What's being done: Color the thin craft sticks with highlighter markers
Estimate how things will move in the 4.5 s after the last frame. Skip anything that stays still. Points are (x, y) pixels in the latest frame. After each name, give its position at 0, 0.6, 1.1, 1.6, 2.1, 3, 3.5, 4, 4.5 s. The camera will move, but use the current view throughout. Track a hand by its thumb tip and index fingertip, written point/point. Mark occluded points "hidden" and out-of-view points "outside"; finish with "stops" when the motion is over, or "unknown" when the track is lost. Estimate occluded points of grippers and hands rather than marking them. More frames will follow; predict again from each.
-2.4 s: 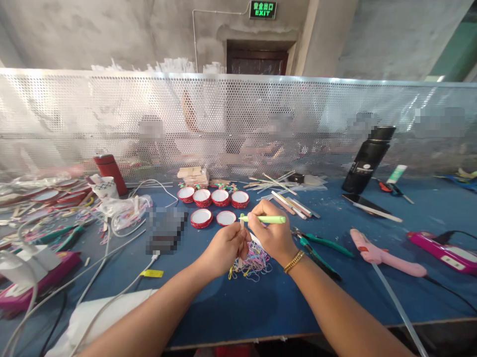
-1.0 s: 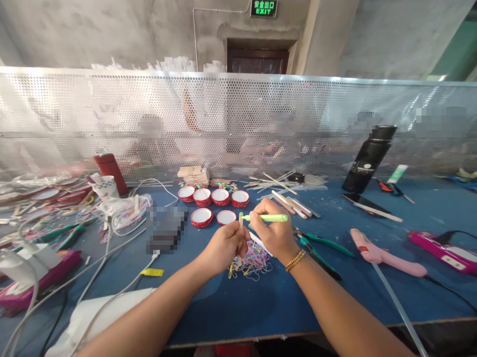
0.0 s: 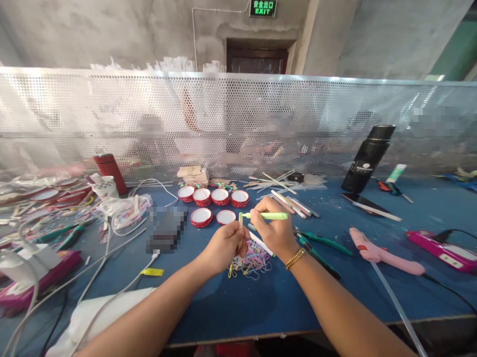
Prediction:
light green highlighter marker: (265, 215) (272, 209) (269, 212) (264, 243) (264, 263) (257, 264) (257, 256) (257, 271) (257, 271)
thin wooden craft stick: (241, 237) (244, 233) (236, 256) (235, 269) (242, 271) (234, 265) (233, 260) (235, 262) (235, 264)
left hand: (250, 227)/(249, 237) (253, 224)/(251, 238) (244, 243)/(243, 252) (244, 260)/(243, 270) (250, 262)/(249, 274) (238, 253)/(239, 273) (236, 260)/(241, 272) (239, 259)/(240, 275) (238, 258)/(240, 276)
right hand: (253, 210)/(257, 221) (259, 202)/(256, 201) (260, 203)/(258, 202) (253, 239)/(251, 237) (251, 254)/(255, 258) (246, 251)/(245, 252) (249, 248)/(246, 246) (245, 258)/(245, 263) (246, 257)/(249, 267)

